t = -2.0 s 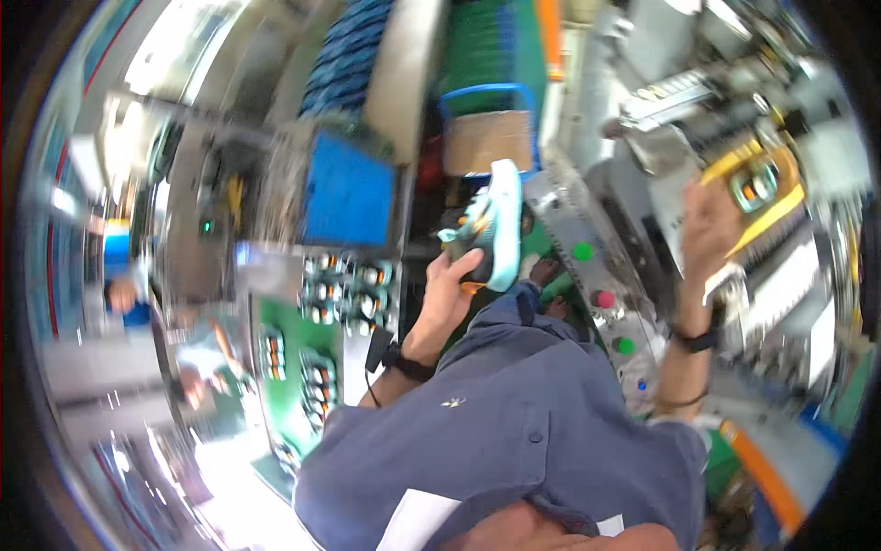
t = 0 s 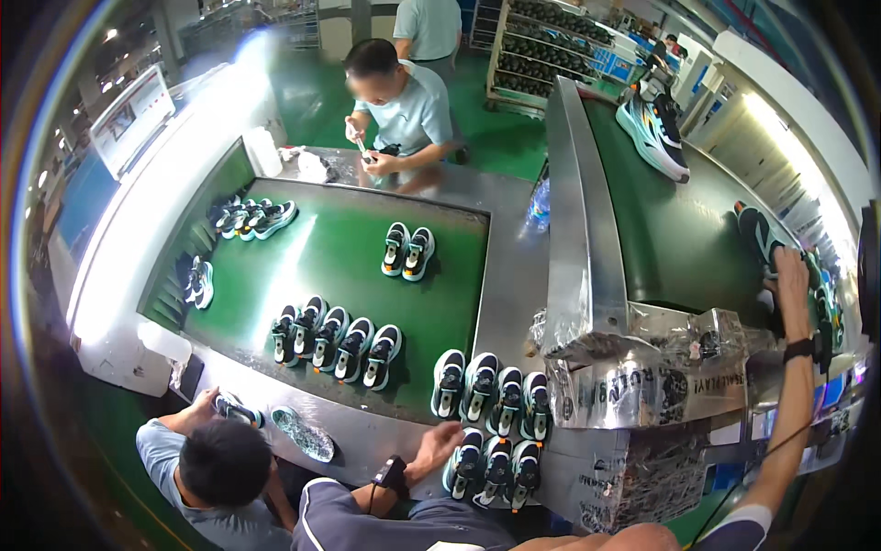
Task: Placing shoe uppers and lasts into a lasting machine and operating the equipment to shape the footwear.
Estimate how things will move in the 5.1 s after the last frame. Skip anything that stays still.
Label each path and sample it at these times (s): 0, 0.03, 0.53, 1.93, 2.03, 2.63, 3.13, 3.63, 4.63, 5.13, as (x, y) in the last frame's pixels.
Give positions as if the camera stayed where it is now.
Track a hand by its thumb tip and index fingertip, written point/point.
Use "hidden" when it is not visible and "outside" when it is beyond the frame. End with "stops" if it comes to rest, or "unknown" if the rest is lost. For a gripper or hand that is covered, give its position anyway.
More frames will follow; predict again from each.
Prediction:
black and mint sneaker: hidden hidden hidden hidden hidden outside outside outside (438, 433) (401, 369)
black and mint sneaker: (761, 241) (762, 243) outside hidden hidden hidden hidden hidden hidden hidden
left hand: (464, 436)/(460, 425) (472, 443)/(469, 433) (647, 550)/(660, 546) unknown

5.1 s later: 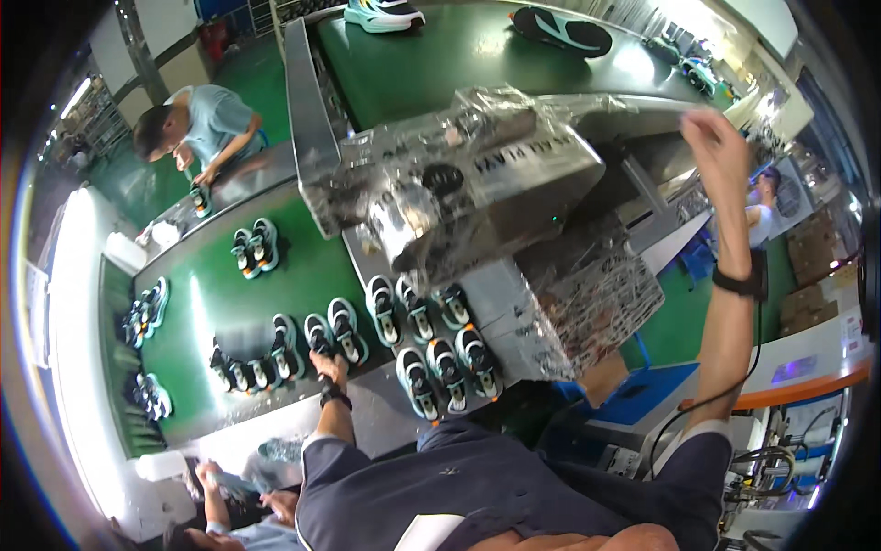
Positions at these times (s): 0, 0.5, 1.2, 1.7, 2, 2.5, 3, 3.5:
black and mint sneaker: (321, 340) (335, 326) (336, 335) stops
black and mint sneaker: (676, 533) (676, 533) (676, 533) (676, 533) (676, 533) (678, 535) (681, 517) (640, 490)
black and mint sneaker: (562, 30) (557, 30) (688, 97) (710, 505) outside outside (678, 540) (690, 538)
left hand: (337, 357)/(317, 346) (353, 347)/(333, 338) (479, 357)/(494, 356) (694, 485)/(696, 491) outside/(677, 541) (666, 541)/(674, 528) (676, 513)/(672, 502) (626, 494)/(621, 483)
right hand: (687, 127)/(690, 116) (581, 46)/(591, 14) (700, 155)/(724, 109) (697, 526)/(723, 507) outside outside (678, 538)/(676, 545) (659, 516)/(658, 514)

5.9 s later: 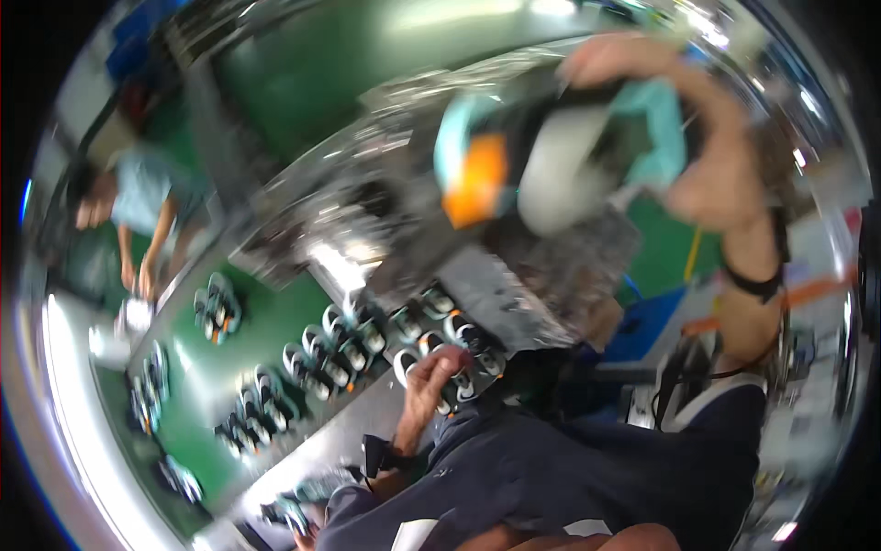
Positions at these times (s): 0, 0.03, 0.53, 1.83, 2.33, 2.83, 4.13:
black and mint sneaker: hidden hidden hidden (722, 449) (695, 391) (688, 402) (589, 436)
black and mint sneaker: (557, 154) (586, 230) (696, 401) (719, 464) (718, 455) stops
left hand: (428, 363)/(438, 356) (467, 362)/(486, 353) (695, 396)/(696, 402) (712, 442)/(709, 436) (685, 395)/(683, 387) (680, 404)/(677, 397) (576, 447)/(565, 438)
right hand: (600, 173)/(570, 95) (647, 239)/(626, 163) (724, 451)/(724, 417) (723, 464)/(719, 471) (747, 453)/(746, 463) (797, 444)/(798, 447) (641, 419)/(643, 417)

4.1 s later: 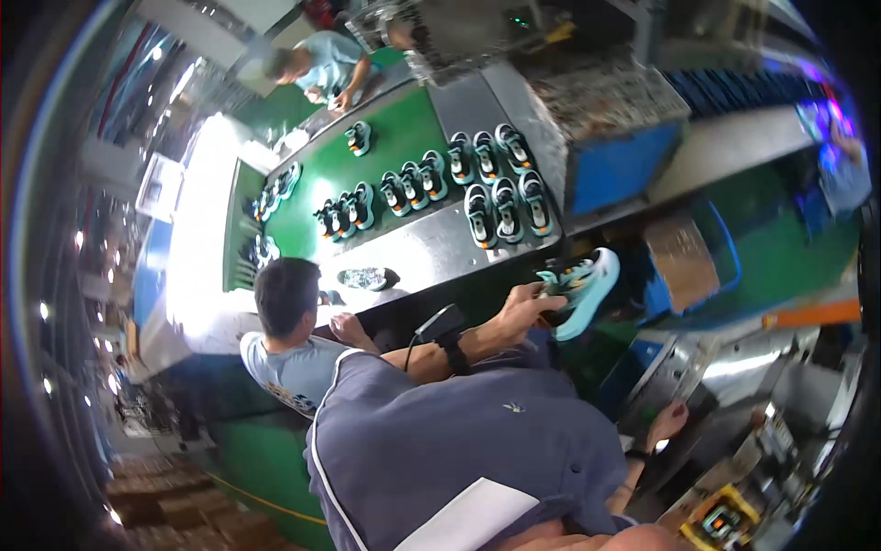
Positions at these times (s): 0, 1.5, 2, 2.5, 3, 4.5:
black and mint sneaker: (578, 291) (371, 136) stops
black and mint sneaker: (720, 521) (720, 521) (720, 521) (720, 521) (715, 525) (635, 335)
black and mint sneaker: hidden outside (621, 1) (730, 419) outside (722, 515)
left hand: (562, 301)/(562, 297) (411, 148)/(407, 147) (546, 79)/(605, 116) (737, 408)/(738, 412) (705, 529)/(722, 509) (616, 331)/(614, 329)
right hand: (677, 401)/(681, 403) outside outside (706, 468)/(734, 459) outside (664, 397)/(667, 395)

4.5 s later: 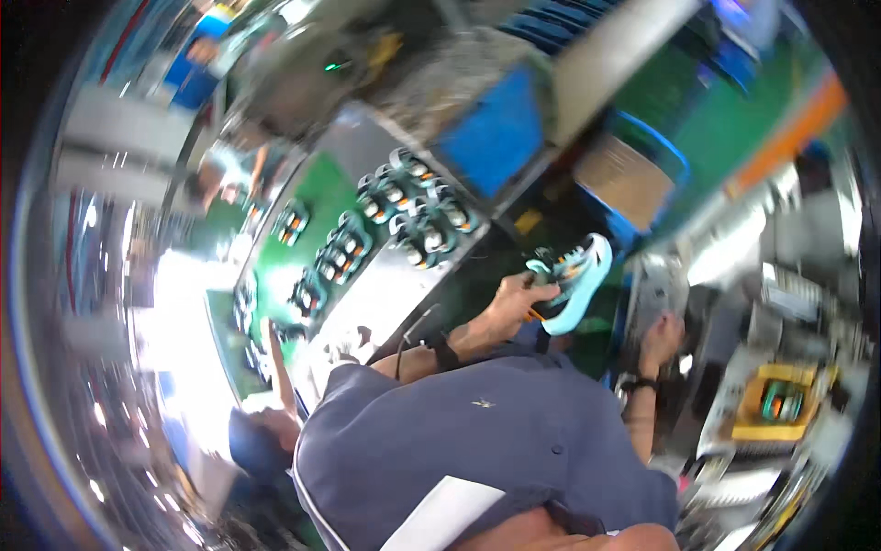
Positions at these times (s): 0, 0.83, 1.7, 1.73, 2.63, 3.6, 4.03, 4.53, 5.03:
black and mint sneaker: (569, 282) (325, 210) (301, 205) stops
black and mint sneaker: (782, 401) hidden hidden hidden hidden (780, 413) (722, 280) (621, 267) (432, 257)
black and mint sneaker: outside outside (254, 35) (246, 36) (654, 273) (737, 528) (783, 399) (777, 444) (777, 444)
left hand: (556, 287)/(557, 285) (331, 211)/(335, 213) (345, 201)/(342, 200) (351, 200)/(351, 199) (635, 247)/(667, 244) (779, 410)/(773, 409) (703, 268)/(706, 264) (595, 267)/(601, 268) (427, 271)/(436, 266)
right hand: (662, 319)/(665, 315) outside (259, 24)/(246, 11) (251, 24)/(238, 11) (660, 335)/(708, 289) (735, 537)/(730, 550) (790, 394)/(789, 412) (684, 325)/(686, 321) (675, 293)/(680, 288)

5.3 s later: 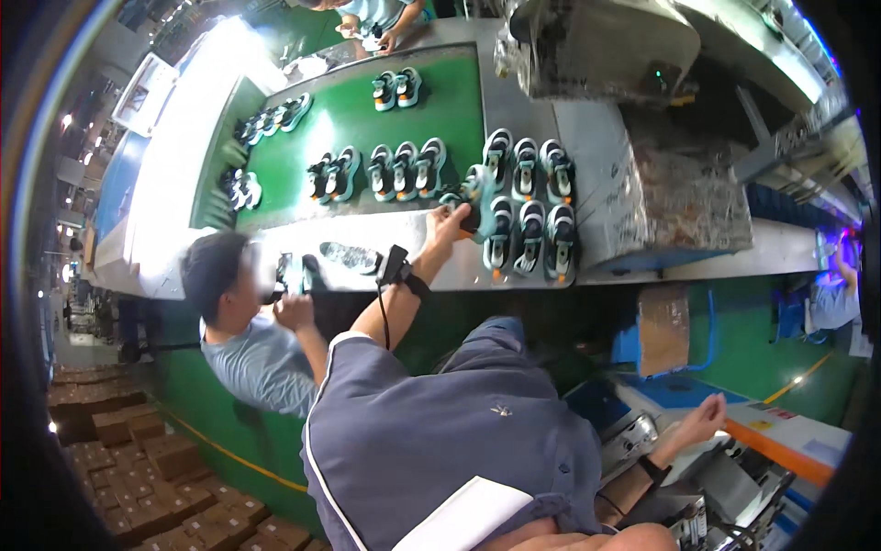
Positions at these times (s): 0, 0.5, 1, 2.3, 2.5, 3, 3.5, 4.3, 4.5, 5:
black and mint sneaker: (471, 201) (471, 159) (468, 153) hidden hidden hidden hidden hidden hidden (458, 160)
black and mint sneaker: outside outside outside outside outside outside outside (673, 459) (636, 445) (515, 264)
black and mint sneaker: outside outside outside (699, 369) (683, 468) outside outside outside outside hidden
left hand: (468, 208)/(467, 211) (483, 174)/(464, 166) (489, 170)/(464, 162) (696, 357)/(697, 375) (681, 462)/(686, 461) outside outside (639, 438)/(645, 423) (608, 424)/(605, 411) (506, 273)/(502, 262)
right hand: (714, 398)/(719, 396) outside outside (708, 406)/(735, 393) (655, 497)/(676, 495) outside outside (638, 534)/(641, 534) (618, 464)/(620, 463) (669, 447)/(673, 447)

